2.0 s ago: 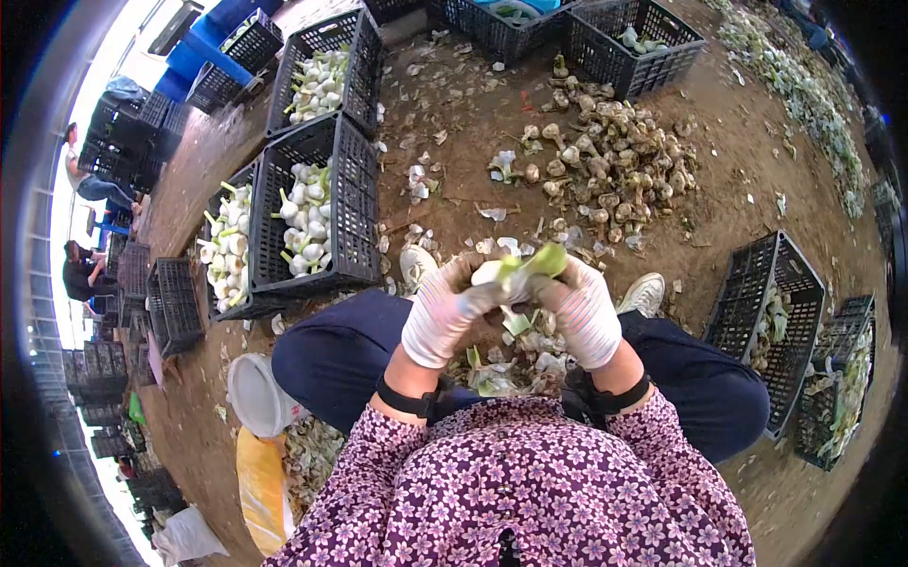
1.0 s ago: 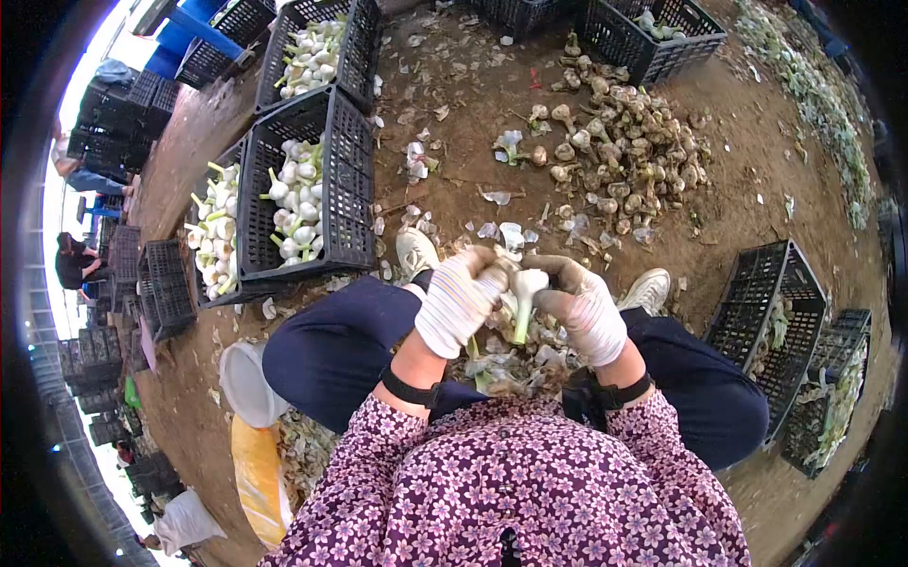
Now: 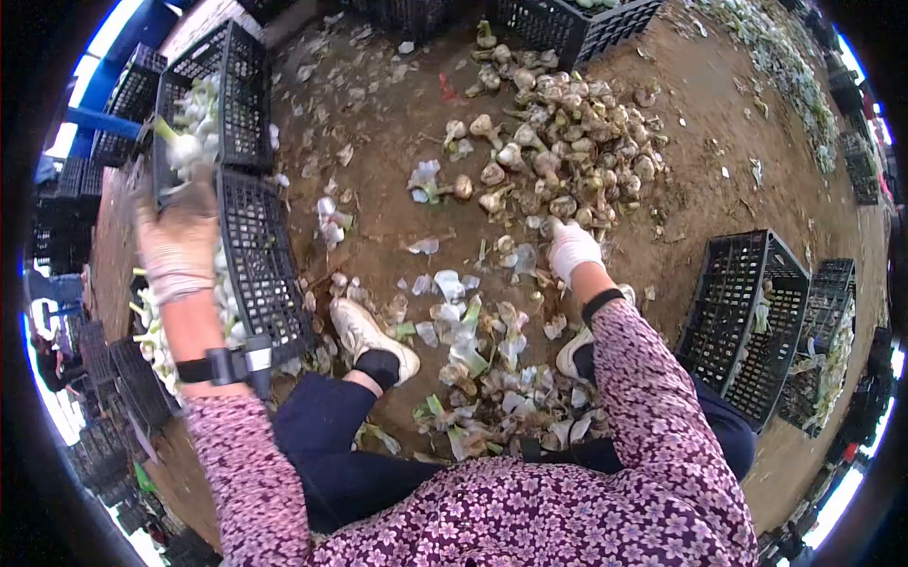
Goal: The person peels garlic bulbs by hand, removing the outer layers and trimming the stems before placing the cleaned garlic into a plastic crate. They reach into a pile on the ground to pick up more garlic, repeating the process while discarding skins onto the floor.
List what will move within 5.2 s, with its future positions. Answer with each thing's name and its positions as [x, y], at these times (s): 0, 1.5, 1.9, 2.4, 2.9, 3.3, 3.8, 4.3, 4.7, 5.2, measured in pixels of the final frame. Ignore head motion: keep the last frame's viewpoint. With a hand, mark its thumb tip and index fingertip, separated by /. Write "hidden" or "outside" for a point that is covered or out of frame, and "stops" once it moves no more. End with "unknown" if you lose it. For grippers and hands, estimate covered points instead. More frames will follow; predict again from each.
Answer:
garlic bulb with short stem: [553, 227] [451, 452] [445, 437] [446, 451] [465, 416] [458, 410] [457, 402] [443, 400] [299, 335] [119, 193]
garlic bulb with green stem: [463, 186] [463, 186] [463, 186] [463, 186] [463, 186] [463, 186] [463, 186] [463, 186] [463, 186] [449, 199]
left hand: [151, 185]/[185, 164] [465, 480]/[461, 420] [449, 467]/[445, 400] [456, 493]/[437, 401] [457, 424]/[443, 406] [412, 400]/[426, 384] [335, 358]/[346, 352] [444, 394]/[452, 351] [270, 332]/[293, 337] [135, 233]/[150, 217]
right hand: [559, 245]/[555, 229] [482, 452]/[460, 437] [487, 431]/[474, 411] [497, 393]/[496, 352] [492, 434]/[464, 400] [485, 439]/[468, 373] [472, 430]/[444, 378] [473, 367]/[461, 330] [493, 257]/[479, 231] [450, 216]/[443, 204]

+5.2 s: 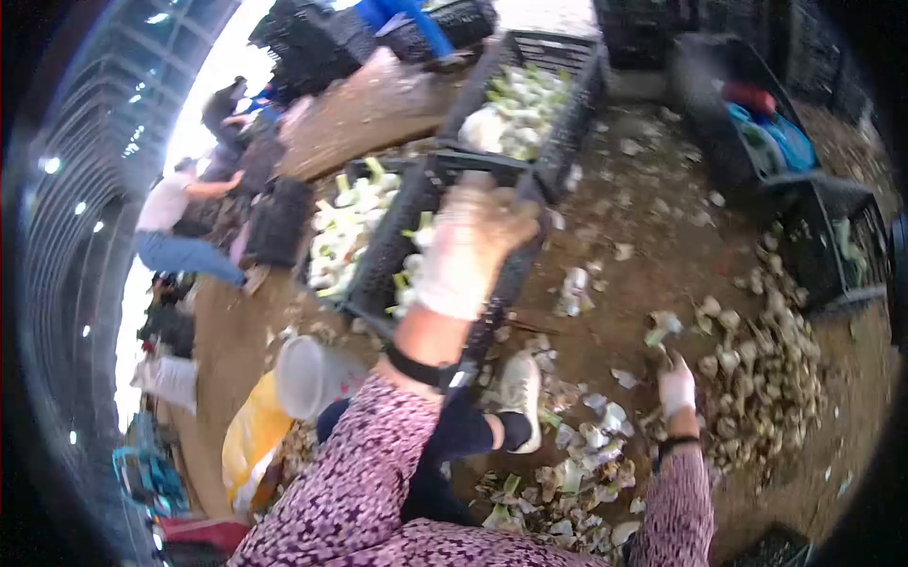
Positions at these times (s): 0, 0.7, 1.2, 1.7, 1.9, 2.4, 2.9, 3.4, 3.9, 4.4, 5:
garlic bulb with green stem: [668, 357] [580, 487] [548, 536] [518, 553] [528, 547] [533, 553] [540, 548] [548, 533] [564, 536] [564, 539] [522, 509]
left hand: [474, 187]/[496, 187] [575, 521]/[580, 477] [551, 566]/[554, 514] outside/[545, 527] outside/[549, 528] outside/[548, 527] [523, 562]/[551, 532] [540, 550]/[555, 502] outside/[558, 542] [539, 494]/[561, 491] [474, 509]/[545, 479]
right hand: [660, 373]/[662, 357] [578, 500]/[580, 482] outside/[541, 544] outside/[536, 552] [548, 566]/[541, 547] [566, 565]/[561, 544] [554, 543]/[559, 526] [561, 542]/[568, 525] [593, 508]/[593, 496] [585, 549]/[582, 528] [549, 531]/[588, 493]

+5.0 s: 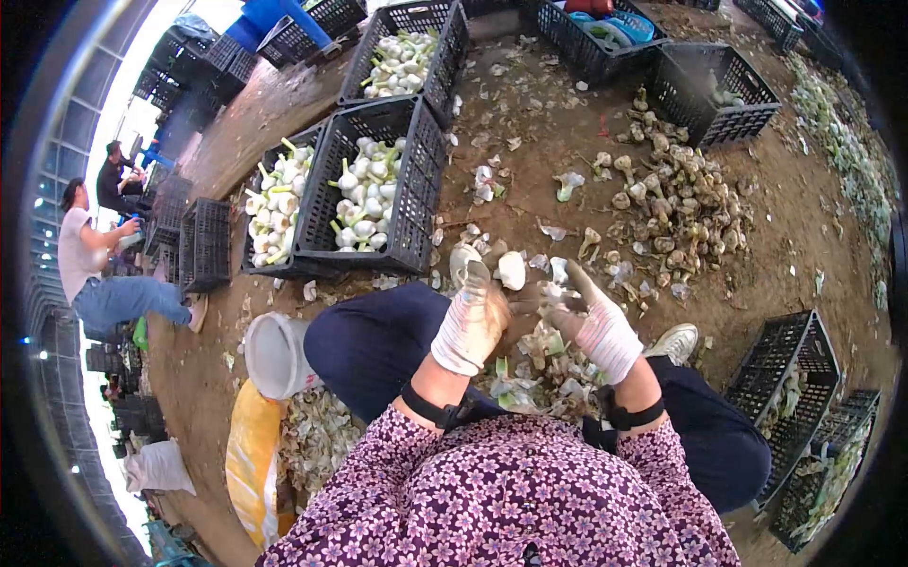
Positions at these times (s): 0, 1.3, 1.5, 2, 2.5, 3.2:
garlic bulb with green stem: [511, 269] [543, 306] [546, 307] [542, 311] [531, 310] [547, 311]
left hand: [470, 266]/[517, 253] [520, 306]/[524, 306] [534, 318]/[524, 310] [518, 306]/[523, 304] [506, 294]/[513, 297] [469, 254]/[482, 280]
right hand: [551, 317]/[562, 272] [564, 318]/[556, 272] [569, 323]/[552, 277] [569, 328]/[548, 290] [549, 326]/[538, 286] [559, 333]/[540, 303]

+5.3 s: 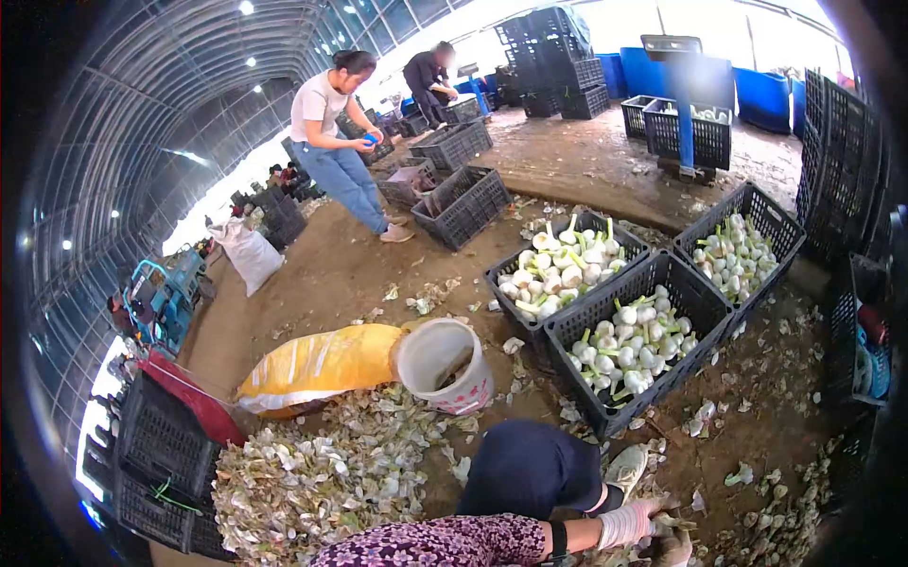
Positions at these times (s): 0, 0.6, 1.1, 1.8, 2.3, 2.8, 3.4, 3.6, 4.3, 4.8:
garlic bulb with green stem: [663, 524] [662, 546] [657, 554] [652, 565] [657, 566] [646, 563] [663, 565] [660, 558] [759, 350] hidden
small garlic bulb: [773, 477] [773, 477] [773, 477] [773, 477] [773, 477] [773, 477] [773, 477] [773, 477] [773, 477] [741, 502]
left hand: [672, 516]/[680, 507] [645, 561]/[663, 537] [658, 558]/[672, 538] outside/[675, 551] outside/[649, 556] [647, 540]/[649, 542] [657, 562]/[679, 538] [652, 564]/[678, 546] [751, 344]/[756, 357] [717, 502]/[713, 500]
right hand: [665, 532]/[664, 520] outside/[648, 553] outside/[661, 564] outside/[684, 559] outside/[676, 556] outside/[663, 550] outside/[679, 545] outside/[686, 541] [717, 535]/[724, 528] [768, 479]/[771, 471]

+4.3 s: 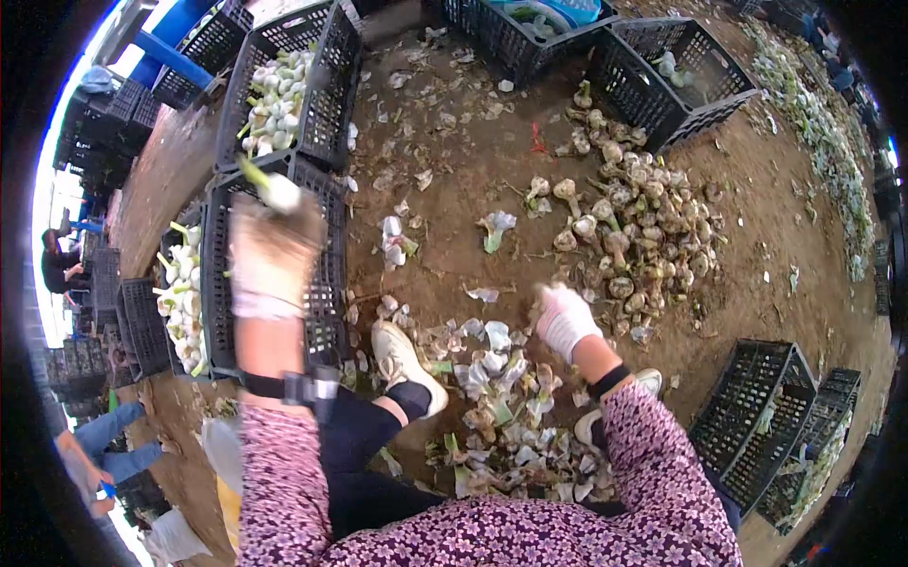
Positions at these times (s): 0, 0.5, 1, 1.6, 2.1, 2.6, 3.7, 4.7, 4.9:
small garlic bulb: [539, 189] [520, 257] [490, 355] [502, 430] [495, 442] [480, 442] [481, 474] [485, 439] [504, 420]
left hand: [261, 203]/[284, 200] [466, 321]/[466, 315] [491, 397]/[481, 346] [504, 507]/[514, 496] [503, 549]/[489, 506] [482, 553]/[468, 509] outside/[483, 511] [442, 477]/[455, 473] [427, 470]/[441, 470]
right hand: [538, 308]/[538, 293] [533, 199]/[527, 190] [513, 347]/[494, 331] [526, 528]/[504, 477] outside/[496, 511] [493, 561]/[480, 515] [536, 449]/[537, 421] [498, 520]/[476, 477] [499, 493]/[492, 453]

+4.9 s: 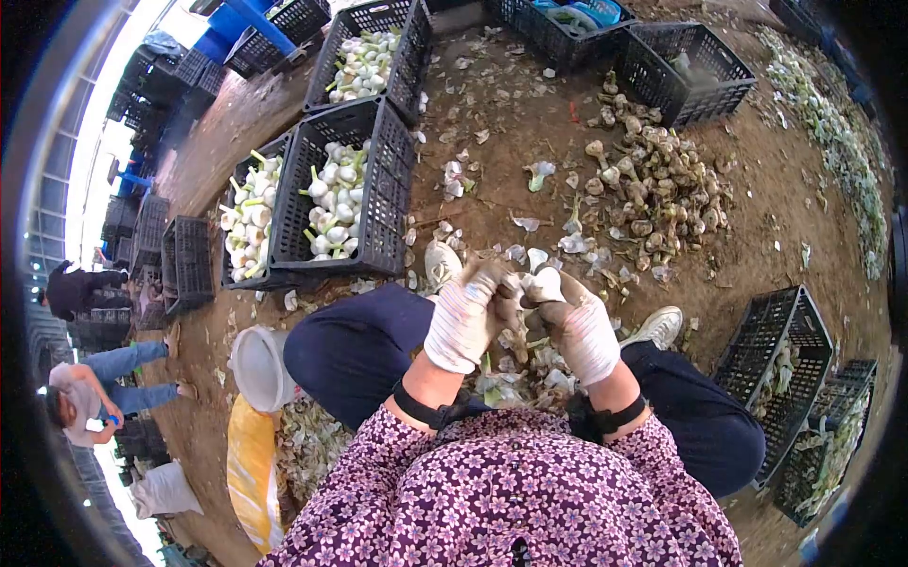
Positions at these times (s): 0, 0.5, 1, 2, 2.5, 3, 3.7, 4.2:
small garlic bulb: [543, 286] [548, 284] [568, 287] [518, 298] [530, 295] [547, 288] stops
left hand: [485, 261]/[495, 274] [536, 293]/[531, 290] [521, 285]/[521, 292] [512, 286]/[531, 280] [520, 271]/[548, 276] [542, 264]/[551, 252] [546, 262]/[555, 251] [556, 257]/[553, 247]
right hand: [542, 304]/[536, 272] [561, 303]/[562, 254] [564, 308]/[560, 267] [551, 311]/[545, 283] [565, 279]/[551, 271] [564, 277]/[559, 273] [588, 263]/[585, 256] [570, 281]/[566, 274]

